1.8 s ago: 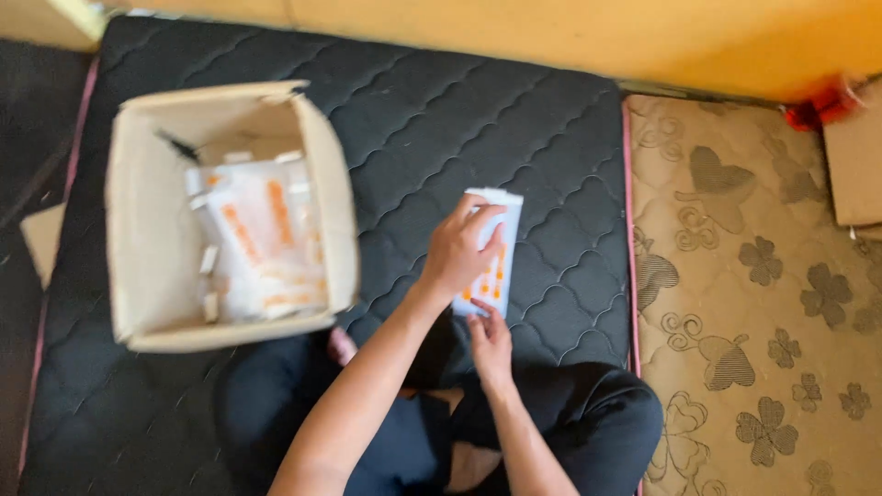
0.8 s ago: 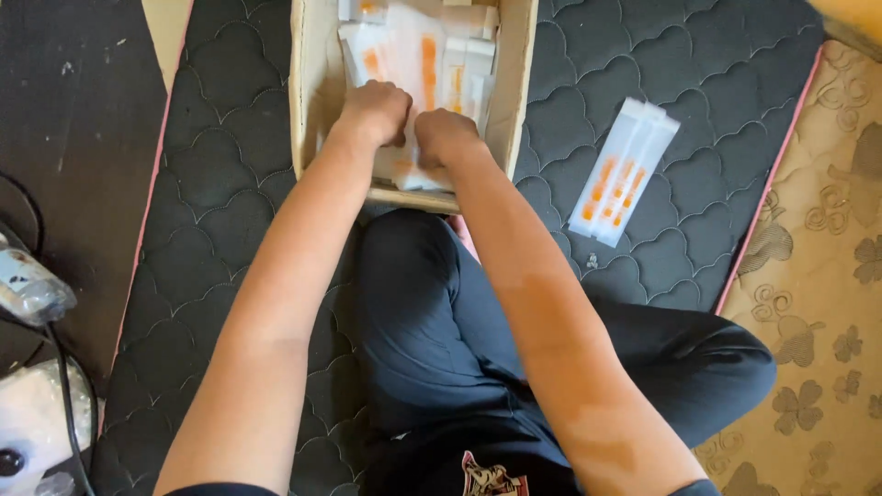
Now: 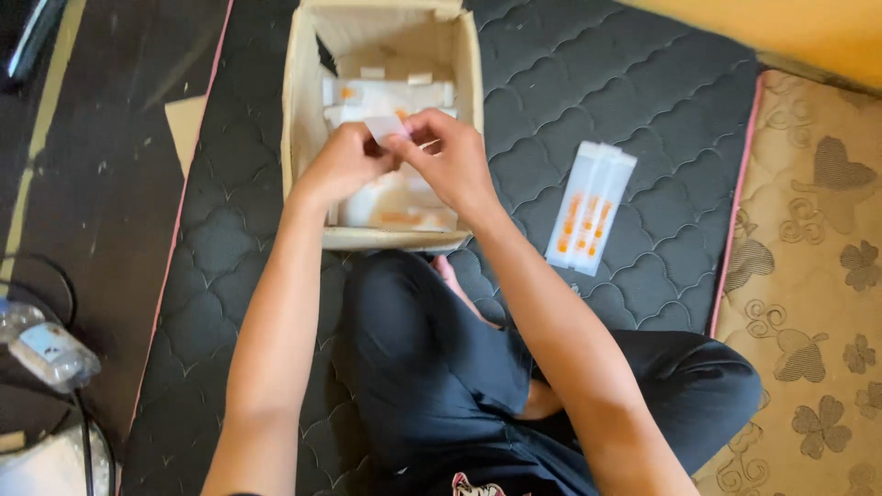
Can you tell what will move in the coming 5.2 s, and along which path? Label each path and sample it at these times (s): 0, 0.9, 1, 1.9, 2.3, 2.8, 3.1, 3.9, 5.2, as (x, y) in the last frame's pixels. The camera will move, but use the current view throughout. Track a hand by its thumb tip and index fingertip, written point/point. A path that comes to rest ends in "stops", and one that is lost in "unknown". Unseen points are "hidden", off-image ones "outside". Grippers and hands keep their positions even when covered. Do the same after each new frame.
translucent plastic sleeve with orange print: (395, 131) (613, 297) (622, 303) (617, 279) (590, 287) (601, 267) (591, 261) (590, 260) (583, 286)
left hand: (406, 151)/(401, 154) (560, 274)/(561, 273) (570, 279)/(570, 277) (564, 275)/(559, 267) (567, 289)/(562, 279) (547, 256)/(541, 251) (538, 248)/(537, 244) (537, 248)/(537, 243) (596, 223)/(590, 221)
right hand: (391, 143)/(402, 136) (626, 301)/(620, 292) (633, 316)/(630, 295) (637, 275)/(623, 284) (580, 282)/(577, 287) (659, 283)/(658, 286) (647, 277)/(646, 280) (646, 276)/(644, 275) (569, 310)/(566, 315)

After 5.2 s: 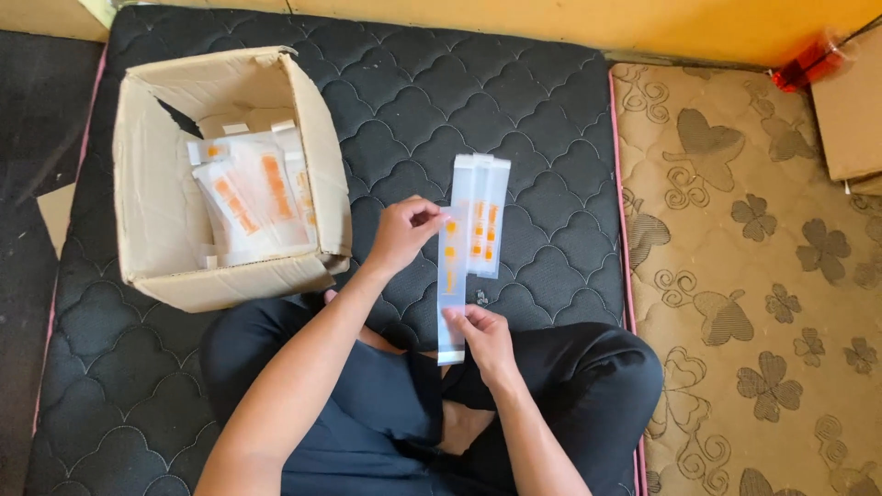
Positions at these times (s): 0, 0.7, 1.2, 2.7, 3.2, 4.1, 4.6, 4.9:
translucent plastic sleeve with orange print: (452, 284) (443, 275) (444, 276) (496, 290) (475, 280) (472, 279) (519, 270) (473, 300)
left hand: (447, 219)/(443, 219) (438, 211)/(434, 208) (438, 211)/(434, 207) (446, 299)/(440, 298) (405, 282)/(403, 293) (400, 283)/(401, 294) (429, 281)/(425, 256) (467, 264)/(466, 273)
right hand: (445, 311)/(443, 318) (439, 323)/(438, 326) (438, 323)/(437, 325) (502, 289)/(499, 291) (525, 279)/(525, 281) (520, 280)/(520, 280) (516, 268)/(511, 268) (467, 274)/(469, 277)

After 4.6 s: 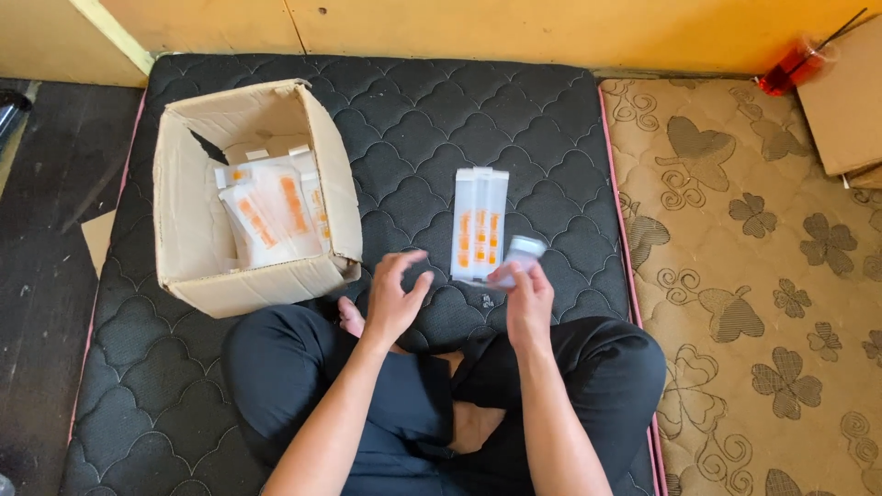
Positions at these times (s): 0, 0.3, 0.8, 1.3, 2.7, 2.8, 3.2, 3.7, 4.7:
translucent plastic sleeve with orange print: (514, 263) (471, 291) (450, 272) (449, 277) (450, 284) (455, 284) (460, 262) (439, 282) (442, 292)
left hand: (430, 276)/(426, 253) (464, 258)/(463, 267) (445, 214)/(443, 221) (442, 221)/(441, 224) (448, 242)/(448, 245) (453, 258)/(453, 261) (433, 224)/(447, 209) (436, 219)/(433, 224) (441, 231)/(441, 232)
right hand: (511, 261)/(506, 261) (465, 268)/(467, 271) (453, 302)/(453, 301) (451, 326)/(452, 321) (454, 315)/(449, 321) (457, 299)/(454, 307) (498, 239)/(457, 237) (454, 290)/(435, 287) (457, 335)/(436, 343)

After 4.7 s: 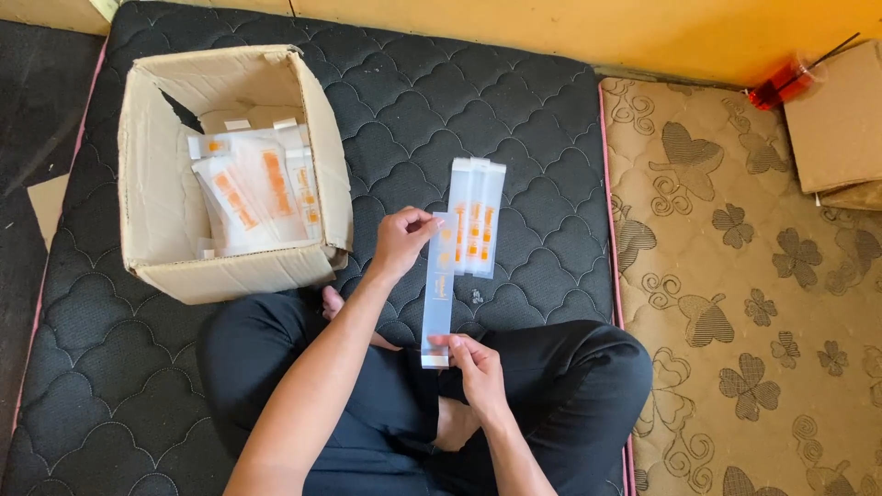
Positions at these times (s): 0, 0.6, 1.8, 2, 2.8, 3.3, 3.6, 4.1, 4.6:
translucent plastic sleeve with orange print: (440, 289) (450, 273) (471, 265) (469, 266) (471, 266) (494, 274) (458, 295) (444, 269) (438, 265)
left hand: (441, 225)/(440, 226) (429, 212)/(430, 219) (403, 253)/(401, 257) (403, 254)/(401, 258) (405, 257)/(403, 259) (431, 291)/(423, 275) (459, 284)/(457, 283) (447, 213)/(445, 218) (439, 211)/(435, 213)
right hand: (454, 336)/(431, 342) (469, 329)/(469, 324) (512, 263)/(515, 267) (507, 263)/(509, 270) (508, 263)/(510, 271) (528, 265)/(526, 262) (450, 292)/(453, 288) (433, 305)/(438, 301) (432, 321)/(437, 320)

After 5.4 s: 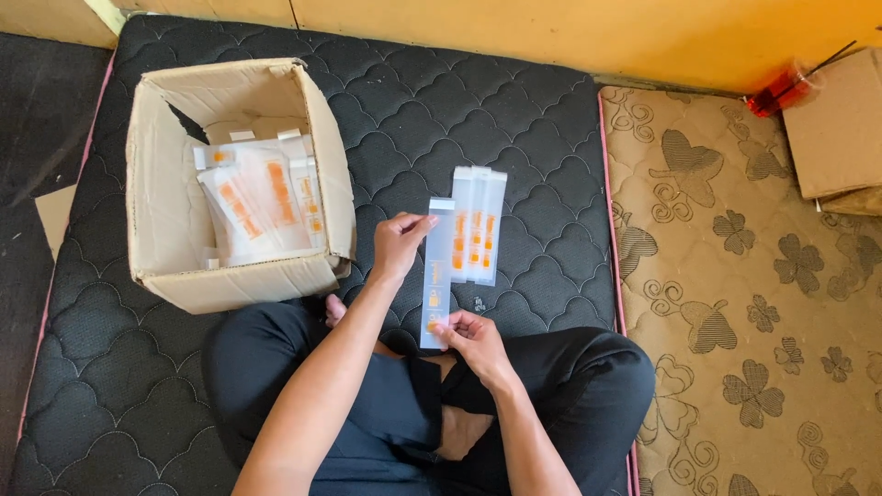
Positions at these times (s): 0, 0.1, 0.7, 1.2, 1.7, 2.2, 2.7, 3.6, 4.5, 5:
translucent plastic sleeve with orange print: (437, 273) (437, 273) (461, 257) (503, 308) (457, 283) (455, 285) (439, 280) (480, 316) (452, 297) (448, 304)
left hand: (438, 220)/(435, 221) (437, 220)/(435, 220) (419, 232)/(419, 228) (459, 306)/(451, 308) (406, 279)/(403, 279) (405, 283)/(401, 280) (388, 279)/(384, 278) (443, 317)/(424, 281) (449, 224)/(447, 226) (445, 230)/(444, 231)
right hand: (432, 328)/(439, 329) (431, 330)/(438, 329) (500, 293)/(500, 292) (462, 298)/(459, 312) (487, 285)/(484, 293) (486, 287)/(485, 296) (507, 287)/(505, 286) (520, 286)/(521, 285) (449, 333)/(451, 323) (441, 353)/(442, 347)

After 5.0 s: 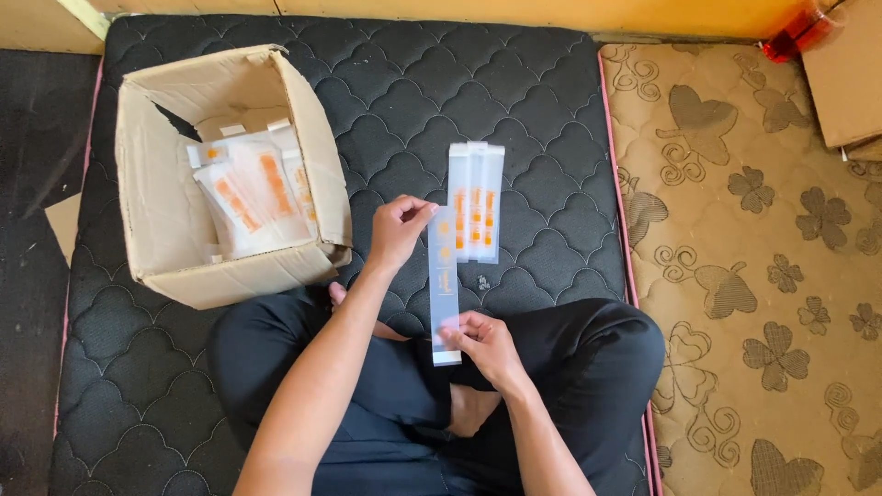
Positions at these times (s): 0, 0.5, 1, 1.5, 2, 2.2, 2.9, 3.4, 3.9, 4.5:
translucent plastic sleeve with orange print: (444, 284) (441, 284) (438, 283) (446, 296) (461, 260) (454, 263) (449, 225) (445, 232) (444, 232) (445, 211)
left hand: (436, 208)/(435, 210) (433, 209)/(432, 209) (429, 207)/(429, 207) (441, 254)/(442, 256) (439, 251)/(461, 239) (454, 229)/(460, 234) (453, 164)/(447, 182) (451, 179)/(446, 190) (450, 177)/(446, 186) (451, 171)/(444, 173)
right hand: (440, 332)/(440, 327) (438, 333)/(439, 327) (437, 331)/(437, 330) (443, 318)/(443, 316) (491, 243)/(455, 240) (476, 244)/(445, 242) (462, 282)/(446, 283) (460, 291)/(444, 291) (453, 296)/(445, 291) (448, 264)/(445, 256)

